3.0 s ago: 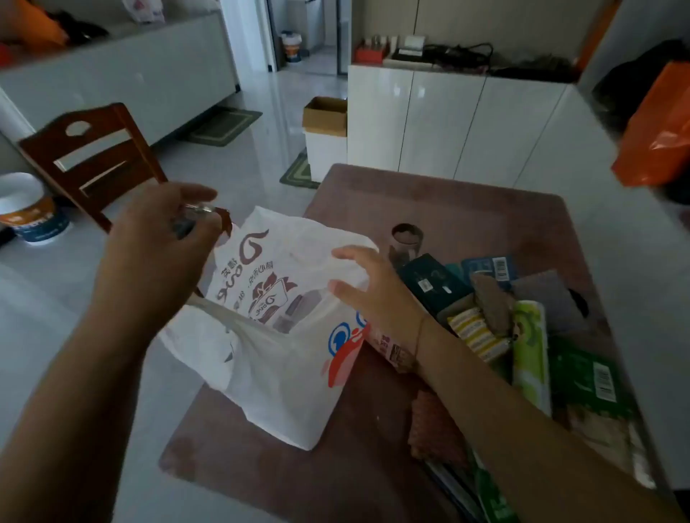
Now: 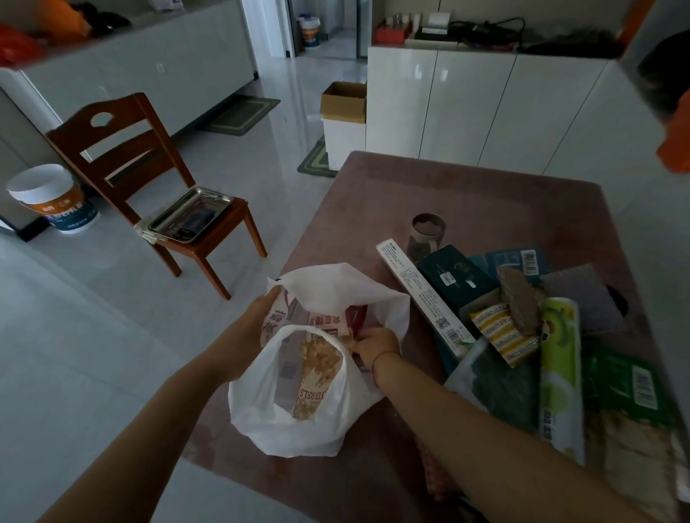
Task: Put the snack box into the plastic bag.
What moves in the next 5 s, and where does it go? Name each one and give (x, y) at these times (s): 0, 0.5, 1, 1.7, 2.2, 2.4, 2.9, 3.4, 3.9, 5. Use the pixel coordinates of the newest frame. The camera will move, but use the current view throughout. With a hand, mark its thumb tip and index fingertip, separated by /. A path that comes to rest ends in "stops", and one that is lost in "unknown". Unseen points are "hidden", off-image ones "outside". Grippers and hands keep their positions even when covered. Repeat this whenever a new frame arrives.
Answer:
red and tan snack pack: (321, 361) (334, 343) (352, 317) stops
yellow striped sponge: (505, 333) (505, 333) (509, 317) (516, 288) (355, 347) (343, 369) (348, 385) stops
brown sponge: (520, 299) (520, 299) (515, 285) (510, 266) (339, 311) hidden hidden hidden hidden hidden
dark green box: (457, 281) (457, 281) (457, 281) (457, 281) (457, 281) (457, 281) (453, 273) (349, 334) (325, 285) (302, 329)

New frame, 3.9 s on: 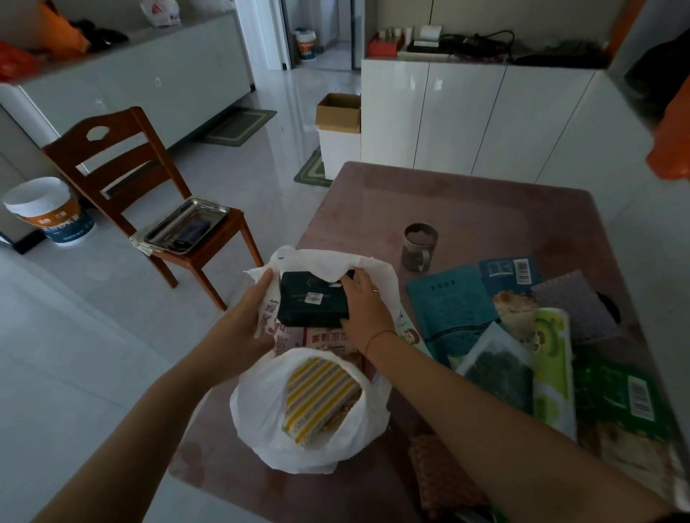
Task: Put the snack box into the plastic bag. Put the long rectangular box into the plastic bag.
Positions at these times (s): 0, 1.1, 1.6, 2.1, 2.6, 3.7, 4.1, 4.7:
white plastic bag: (313, 372) (315, 371) (318, 378) (315, 382) (313, 388) (317, 396) (295, 417) (304, 411)
dark green box: (314, 299) (282, 348) stops
long white and green box: (408, 329) (408, 329) (403, 287) (398, 390) (322, 356) (305, 357) stops
green cling film roll: (553, 372) (553, 372) (553, 372) (553, 372) (553, 372) (447, 262) (333, 374) (337, 379)
left hand: (286, 331)/(271, 263) (261, 343)/(259, 272) (268, 347)/(268, 274) (278, 343)/(273, 271) (279, 346)/(274, 273) (288, 349)/(284, 278) (291, 351)/(279, 279) (297, 264)/(301, 256)
right hand: (343, 316)/(341, 272) (392, 291)/(382, 285) (399, 300)/(416, 282) (401, 384)/(381, 360) (302, 364)/(330, 326) (421, 247)/(484, 202) (310, 368)/(349, 310) (316, 359)/(354, 309)

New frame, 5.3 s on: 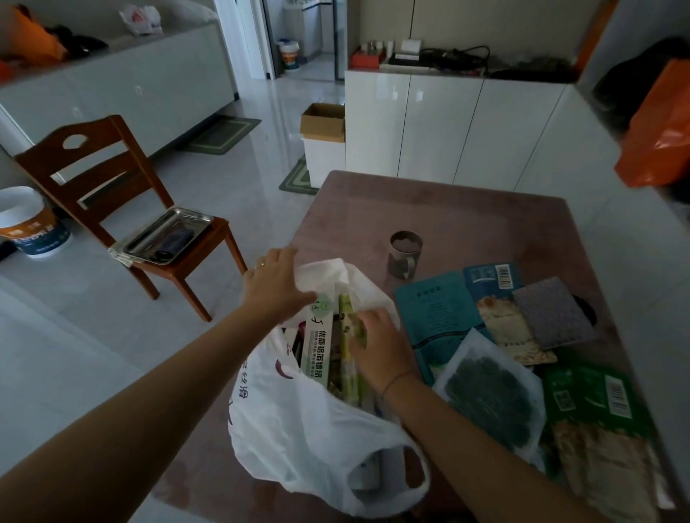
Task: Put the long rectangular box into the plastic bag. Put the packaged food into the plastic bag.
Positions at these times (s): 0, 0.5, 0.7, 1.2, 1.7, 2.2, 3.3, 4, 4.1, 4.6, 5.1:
white plastic bag: (307, 410) (328, 401) (331, 373) (376, 371) (377, 376) (377, 385) (377, 387) (366, 391) (366, 392) (366, 399) (359, 397)
green cling film roll: (354, 377) (424, 372) (424, 372) (424, 372) (424, 372) (424, 372) (424, 372) (424, 372) (424, 372) hidden hidden
green and tan nut pouches: (602, 437) (602, 437) (602, 437) (602, 437) (610, 421) (626, 320) (398, 306) (447, 351) stops
white packet with dark green picture: (491, 397) (491, 397) (491, 397) (491, 397) (491, 397) (491, 397) (491, 397) (486, 413) (486, 412) (482, 411) (466, 408)
left hand: (318, 294)/(297, 251) (282, 323)/(286, 335) (308, 278)/(316, 290) (375, 323)/(344, 296) (363, 324)/(362, 322) (344, 304)/(349, 333) (339, 286)/(345, 310) (343, 278)/(343, 296) (348, 279)/(352, 298) (329, 282)/(336, 303) (312, 277)/(326, 296)
right hand: (349, 330)/(353, 316) (393, 341)/(390, 338) (411, 295)/(400, 307) (473, 311)/(455, 314) (550, 402)/(626, 391) (530, 280)/(545, 251) (354, 289)/(396, 269) (514, 394)/(557, 399) (506, 407)/(563, 421) (488, 406)/(549, 404) (463, 410)/(514, 409)

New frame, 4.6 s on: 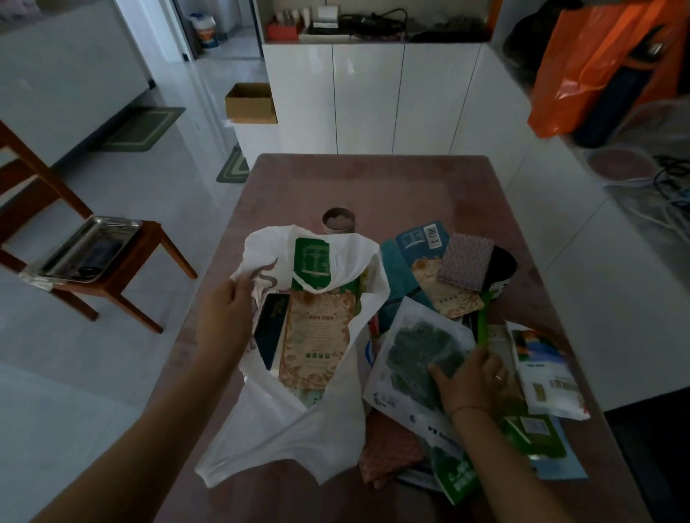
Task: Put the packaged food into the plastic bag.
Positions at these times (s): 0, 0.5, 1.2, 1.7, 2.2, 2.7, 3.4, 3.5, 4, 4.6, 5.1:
white plastic bag: (302, 383) (291, 383) (277, 394) (293, 394) (300, 383) (295, 382) (299, 387) (294, 390) (304, 382) (312, 383) (304, 387)
white packet with dark green picture: (422, 369) (407, 370) (379, 302) (263, 334) (241, 321) hidden hidden hidden hidden hidden hidden
white and green soft packet: (455, 472) (455, 472) (455, 472) (455, 472) (455, 472) (435, 414) (280, 351) (281, 353) (279, 369) stops
pink sponge: (389, 448) (389, 448) (389, 448) (389, 448) (389, 448) (389, 448) (389, 448) (389, 448) (389, 448) (393, 446) (349, 297)
left hand: (246, 272)/(259, 293) (222, 271)/(243, 288) (227, 287)/(237, 315) (236, 281)/(251, 306) (222, 284)/(236, 310) (244, 285)/(254, 307) (221, 284)/(233, 313) (219, 282)/(234, 304) (232, 272)/(251, 292) (247, 274)/(262, 298) (242, 277)/(253, 304)
right hand: (428, 363)/(481, 350) (407, 372)/(453, 361) (424, 260)/(429, 239) (256, 320)/(274, 304) (410, 315)/(408, 308) (422, 364)/(438, 359) (284, 339)/(305, 319) (285, 347)/(295, 336) (300, 361)/(310, 340) (385, 425)/(397, 380) (352, 296)/(367, 265)

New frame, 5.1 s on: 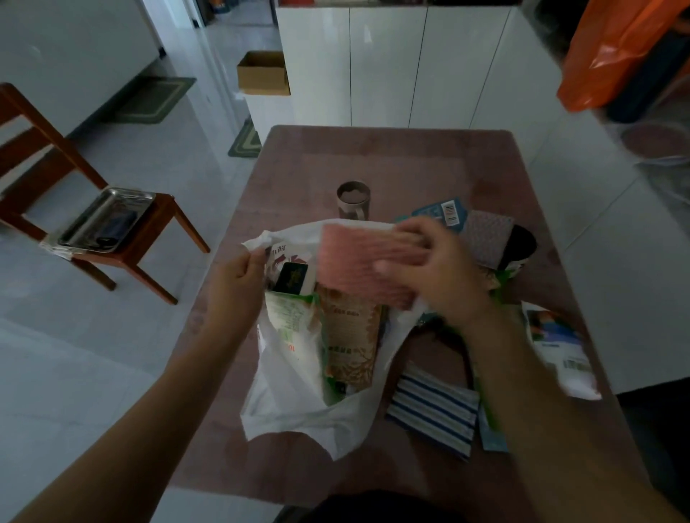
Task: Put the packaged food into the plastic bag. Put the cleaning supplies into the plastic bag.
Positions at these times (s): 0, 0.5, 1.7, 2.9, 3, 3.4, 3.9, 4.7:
white plastic bag: (318, 356) (325, 352) (329, 341) (353, 339) (361, 336) (363, 336) (364, 334) (358, 332)
pink sponge: (369, 264) (317, 294) stops
blue striped sponge: (433, 410) (433, 410) (479, 241) (379, 373) stops
grey sponge: (486, 237) (486, 237) (499, 216) (334, 332) stops
blue and tan nut pouches: (442, 216) (442, 216) (442, 216) (442, 216) (442, 216) (464, 235) (462, 226) (449, 224)
left hand: (258, 245)/(268, 274) (250, 244)/(268, 268) (277, 234)/(282, 238) (299, 260)/(300, 204) (318, 261)/(329, 208) (353, 218)/(354, 223) (370, 219)/(371, 220) (332, 237)/(359, 208)
right hand: (369, 267)/(386, 235) (432, 234)/(427, 230) (477, 233)/(493, 244) (364, 305)/(367, 285) (439, 233)/(437, 229) (452, 258)/(472, 262) (453, 240)/(469, 242) (459, 243)/(456, 250)

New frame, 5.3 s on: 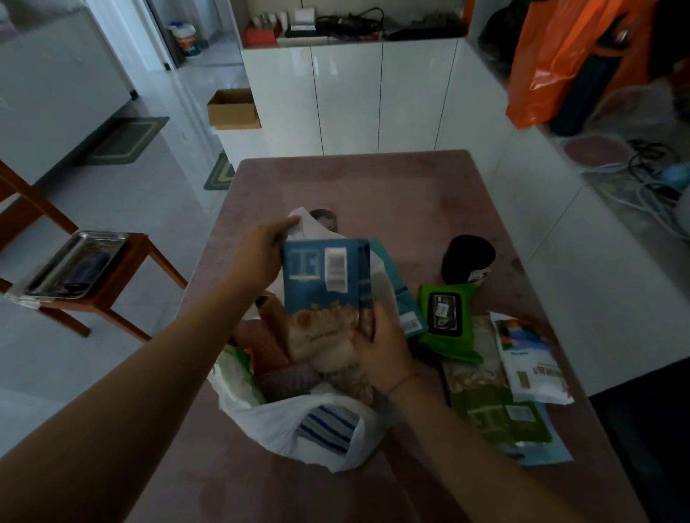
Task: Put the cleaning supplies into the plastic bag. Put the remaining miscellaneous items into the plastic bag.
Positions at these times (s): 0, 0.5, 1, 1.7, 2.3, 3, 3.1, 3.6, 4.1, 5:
white plastic bag: (307, 383) (304, 376) (288, 367) (289, 360) (289, 363) (288, 367) (286, 364) (280, 364) (295, 354) (305, 364)
blue and tan nut pouches: (327, 304) (298, 315) (290, 314) (300, 331) stops
green wet wipes pack: (447, 320) (447, 320) (447, 320) (445, 314) (467, 283) (282, 293) (283, 294) (302, 304) (348, 344) (367, 370)
left hand: (284, 232)/(294, 219) (287, 209)/(295, 209) (298, 184)/(299, 218) (308, 219)/(308, 237) (306, 217)/(312, 234) (293, 203)/(297, 225) (286, 197)/(295, 214) (269, 186)/(286, 200) (270, 187)/(285, 190) (300, 212)/(307, 215)
right hand: (345, 326)/(347, 314) (304, 324)/(305, 284) (289, 284)/(323, 272) (444, 305)/(480, 303) (442, 283)/(473, 285) (274, 272)/(313, 233) (281, 274)/(306, 243) (277, 297)/(321, 255) (362, 333)/(365, 309) (438, 359)/(475, 338)

